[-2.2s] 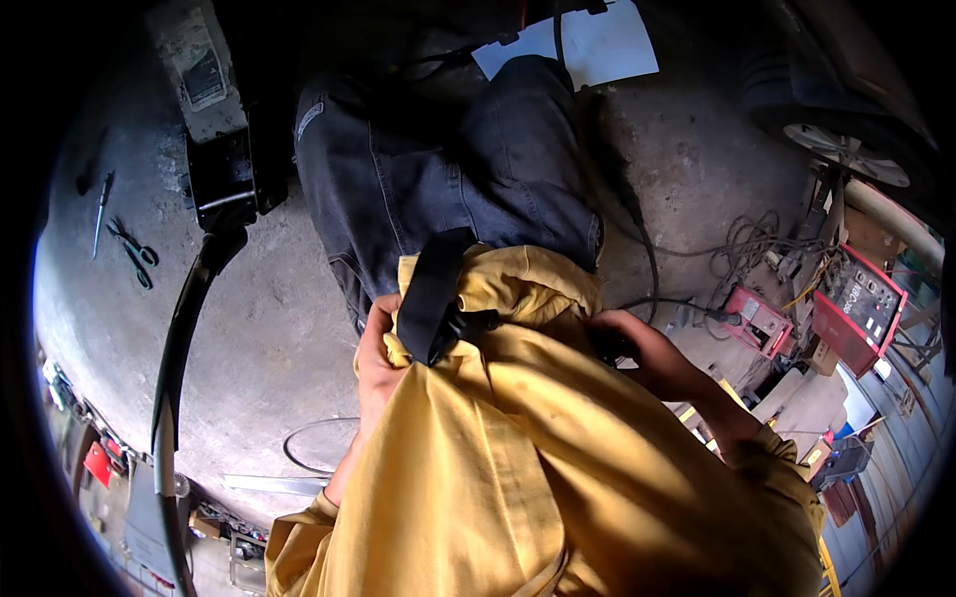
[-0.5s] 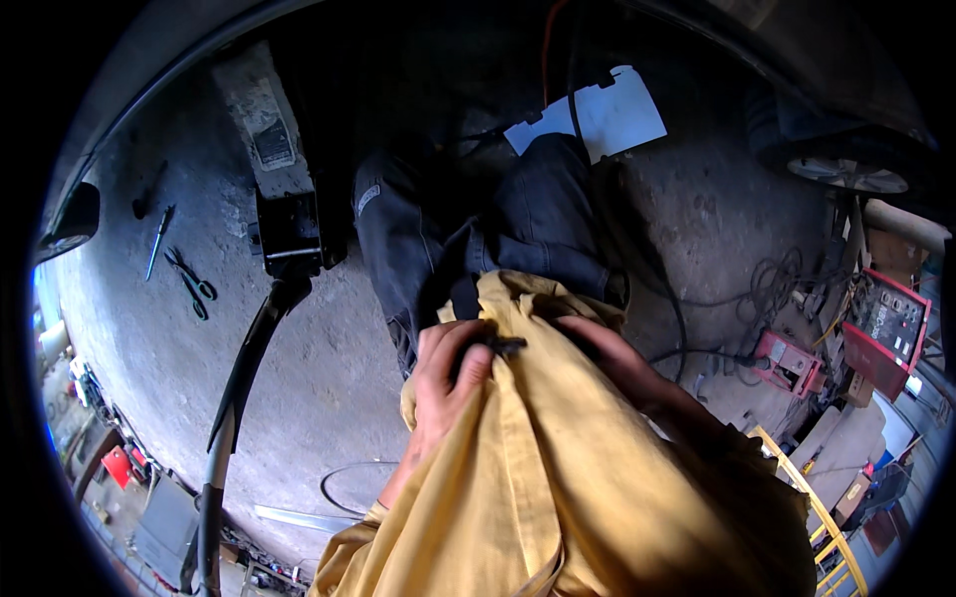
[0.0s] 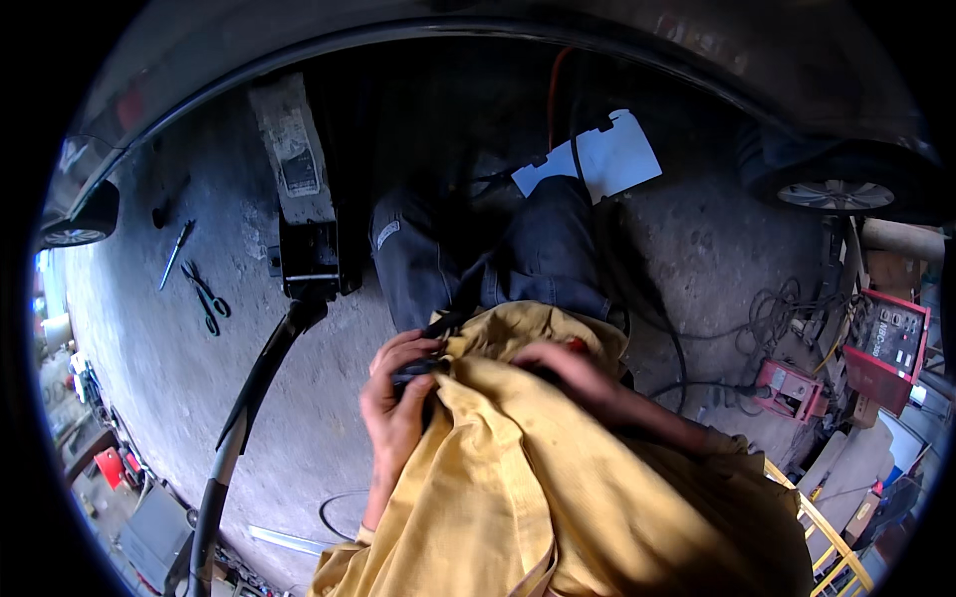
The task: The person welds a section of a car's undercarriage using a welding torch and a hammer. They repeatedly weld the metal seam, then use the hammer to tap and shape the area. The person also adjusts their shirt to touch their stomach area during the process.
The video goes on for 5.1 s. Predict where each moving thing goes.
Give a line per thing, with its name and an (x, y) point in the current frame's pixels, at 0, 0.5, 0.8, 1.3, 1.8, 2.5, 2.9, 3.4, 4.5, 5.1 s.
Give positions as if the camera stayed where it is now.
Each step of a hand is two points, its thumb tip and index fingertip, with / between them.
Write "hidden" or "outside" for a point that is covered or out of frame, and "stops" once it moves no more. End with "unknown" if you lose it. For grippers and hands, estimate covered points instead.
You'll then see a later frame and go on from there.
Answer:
left hand: (430, 375)/(429, 356) (502, 364)/(502, 370) (541, 398)/(535, 360) (539, 408)/(548, 360) (549, 424)/(544, 400) (539, 414)/(528, 378) (530, 424)/(531, 402) (554, 425)/(548, 403) (516, 342)/(524, 322) (542, 454)/(565, 437)
right hand: (536, 386)/(513, 359) (537, 365)/(514, 366) (530, 361)/(521, 321) (536, 350)/(516, 333) (555, 337)/(534, 352) (562, 407)/(558, 381) (582, 423)/(576, 397) (590, 429)/(576, 399) (543, 332)/(549, 321) (650, 259)/(642, 261)

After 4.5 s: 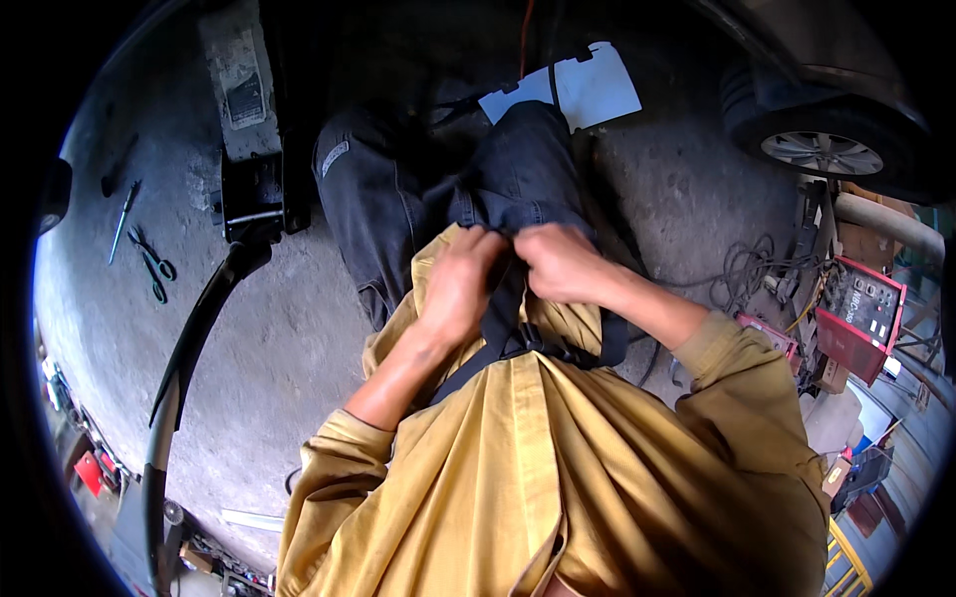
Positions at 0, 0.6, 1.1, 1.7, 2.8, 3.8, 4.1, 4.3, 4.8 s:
welding torch with black handle: hidden hidden (616, 190) (616, 190) (599, 199) (667, 131) (555, 129) (511, 130) (495, 180)
metal hammer with dark handle: hidden hidden (489, 94) (489, 94) (485, 95) (688, 106) (604, 122) (596, 117) (539, 108)
left hand: (490, 273)/(500, 248) (526, 403)/(551, 384) (512, 34)/(525, 56) (456, 40)/(459, 50) (461, 110)/(455, 112) (604, 33)/(612, 70) (535, 42)/(545, 73) (538, 45)/(555, 73) (508, 65)/(497, 98)
right hand: (520, 263)/(527, 251) (633, 194)/(624, 197) (573, 282)/(563, 285) (545, 190)/(544, 191) (591, 226)/(612, 198) (647, 141)/(650, 129) (528, 133)/(531, 130) (483, 146)/(496, 141) (439, 151)/(445, 152)

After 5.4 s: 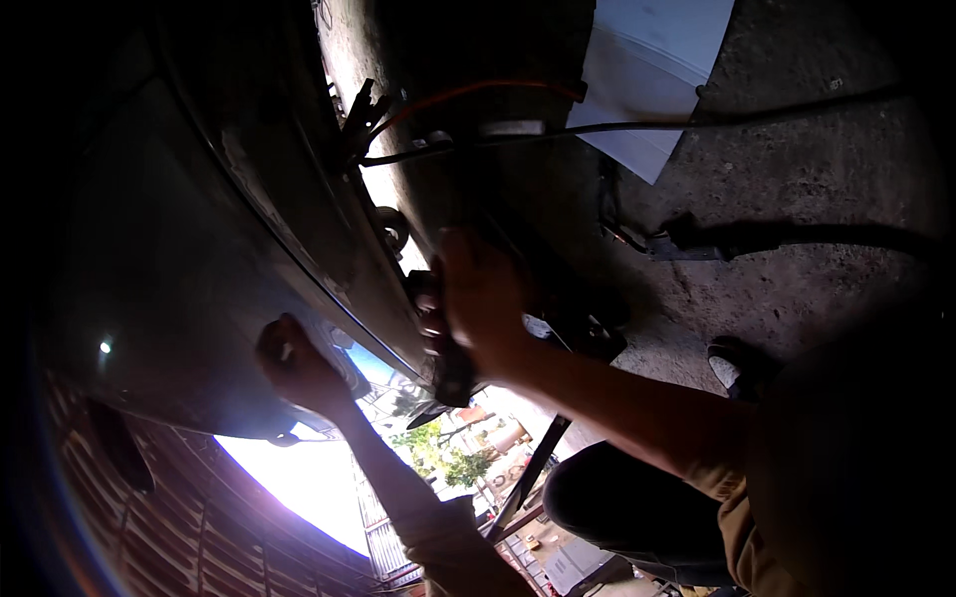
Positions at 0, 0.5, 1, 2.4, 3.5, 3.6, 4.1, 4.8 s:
metal hammer with dark handle: (448, 269) (369, 273) (378, 275) (400, 193) (400, 269) (393, 278) (362, 290) (338, 283)
left hand: (286, 318)/(275, 323) (269, 321)/(283, 332) (301, 334)/(315, 322) (418, 298)/(422, 272) (358, 221)/(396, 204) (352, 230)/(387, 228) (340, 225)/(382, 223) (318, 224)/(354, 230)
right hand: (436, 233)/(432, 274) (349, 259)/(348, 306) (357, 281)/(366, 315) (375, 142)/(387, 193) (420, 269)/(418, 231) (486, 305)/(455, 235) (490, 288)/(454, 230) (473, 271)/(437, 215)

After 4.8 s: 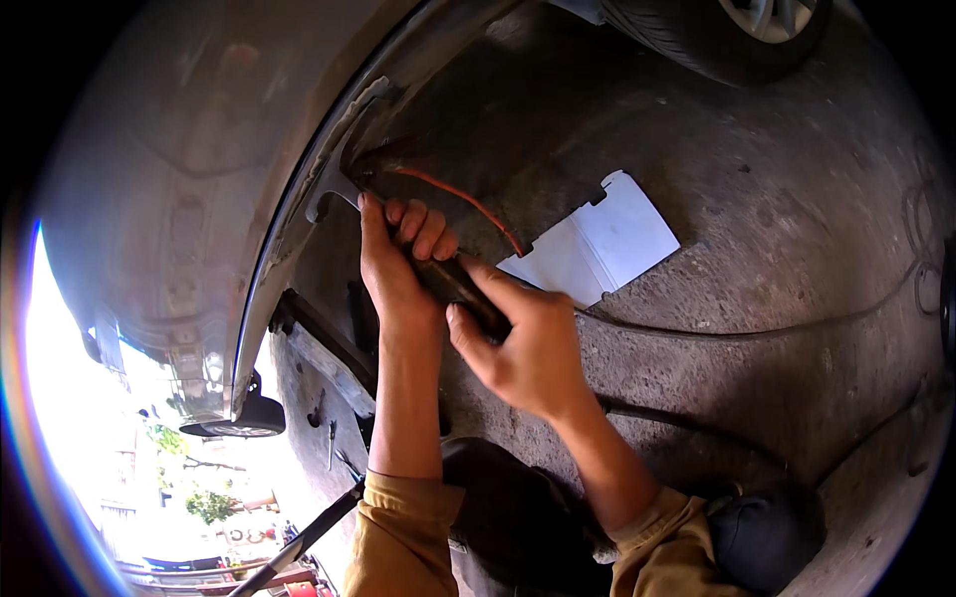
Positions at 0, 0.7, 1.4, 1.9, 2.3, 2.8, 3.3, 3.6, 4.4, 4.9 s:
welding torch with black handle: (534, 390) (534, 390) (597, 372) (586, 359) (632, 277) (684, 214) (641, 221) (645, 231) (647, 218) (583, 195)
metal hammer with dark handle: (411, 246) (409, 232) (379, 253) (379, 272) (396, 266) (530, 398) (552, 406) stops
white cardboard sheet: (595, 248) (595, 248) (595, 248) (595, 248) (595, 248) (595, 248) (599, 237) (581, 254) (448, 361) (452, 318)
left hand: (363, 192)/(391, 222) (384, 177)/(430, 196) (379, 177)/(415, 202) (369, 186)/(401, 214) (387, 174)/(417, 203) (535, 367)/(541, 386) (546, 277)/(529, 276) (546, 303)/(546, 298) (401, 363)/(410, 363) (443, 319)/(443, 312)
right hand: (463, 308)/(464, 261) (566, 324)/(568, 334) (638, 399)/(624, 368) (600, 377)/(603, 344) (639, 292)/(644, 272) (703, 237)/(711, 226) (654, 244)/(666, 232) (658, 252)/(669, 241) (655, 241)/(665, 226) (587, 227)/(620, 212)

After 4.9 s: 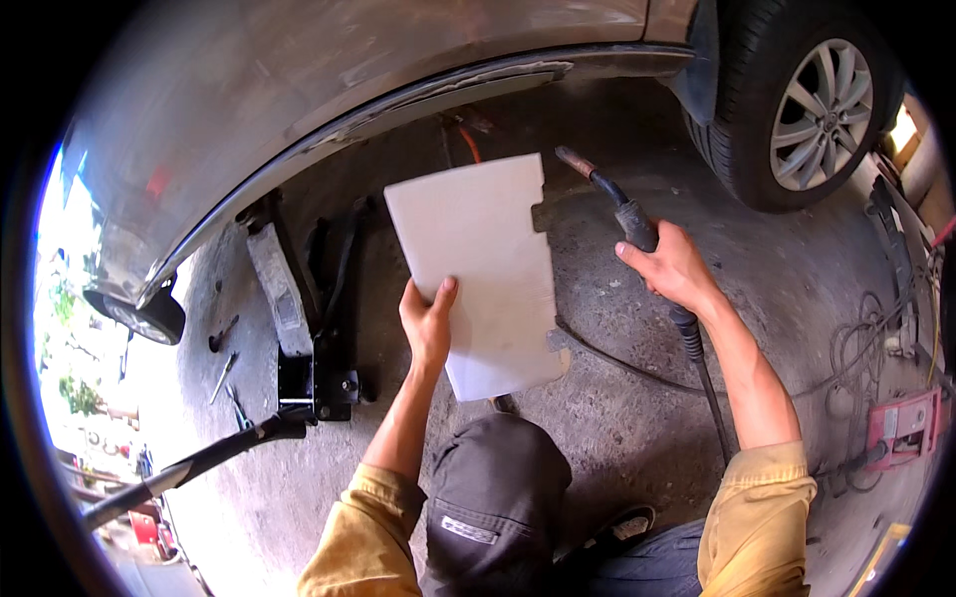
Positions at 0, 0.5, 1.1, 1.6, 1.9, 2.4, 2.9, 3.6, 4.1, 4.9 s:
welding torch with black handle: (635, 225) (569, 201) (515, 195) (475, 185) (475, 178) (618, 187) (654, 173) (631, 173) (652, 177) (657, 154)
metal hammer with dark handle: (505, 404) (505, 404) (505, 404) (505, 404) (505, 404) (505, 404) (505, 404) (471, 371) (400, 338) (552, 191)
white cardboard sheet: (478, 276) (402, 275) (365, 275) (343, 281) (334, 277) (421, 242) (497, 220) (547, 391) stops
left hand: (452, 278)/(443, 275) (380, 260)/(381, 264) (352, 267)/(356, 272) (340, 281)/(346, 286) (337, 279)/(344, 284) (396, 238)/(392, 239) (446, 200)/(434, 207) (479, 367)/(455, 371) (375, 302)/(381, 302) (513, 125)/(507, 146)
right hand: (622, 250)/(641, 251) (546, 215)/(573, 224) (481, 212)/(534, 225) (450, 197)/(505, 231) (455, 181)/(493, 220) (598, 194)/(630, 225) (641, 179)/(655, 220) (616, 181)/(635, 218) (635, 182)/(655, 221) (644, 156)/(659, 207)

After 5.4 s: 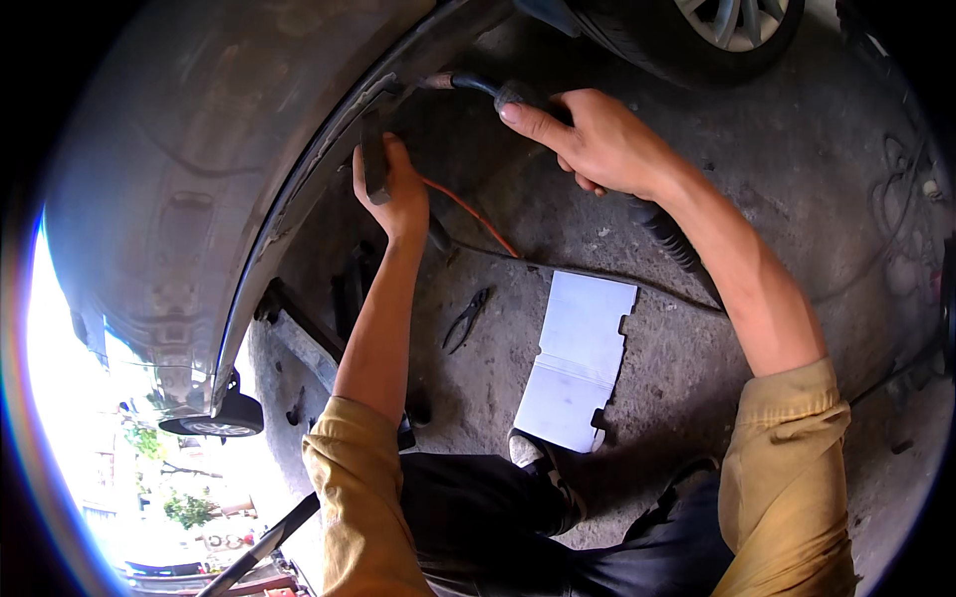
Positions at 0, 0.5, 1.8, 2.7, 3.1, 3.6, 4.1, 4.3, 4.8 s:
welding torch with black handle: (523, 103) (514, 114) (509, 102) (518, 107) (541, 124) (544, 108) (522, 102) (512, 113) (510, 111)
metal hammer with dark handle: (391, 187) (371, 185) (388, 165) (444, 356) (486, 409) (408, 258) (388, 230) (394, 225) (396, 222)
left hand: (389, 133)/(395, 142) (385, 138)/(393, 141) (405, 117)/(406, 113) (470, 319)/(467, 338) (473, 397)/(481, 405) (420, 308)/(423, 289) (430, 262)/(425, 251) (435, 251)/(430, 240) (443, 247)/(439, 229)
right hand: (507, 120)/(561, 151) (492, 129)/(556, 166) (491, 112)/(561, 160) (506, 135)/(567, 158) (522, 141)/(585, 174) (520, 132)/(591, 164) (499, 126)/(579, 161) (487, 135)/(563, 163) (485, 132)/(555, 164)

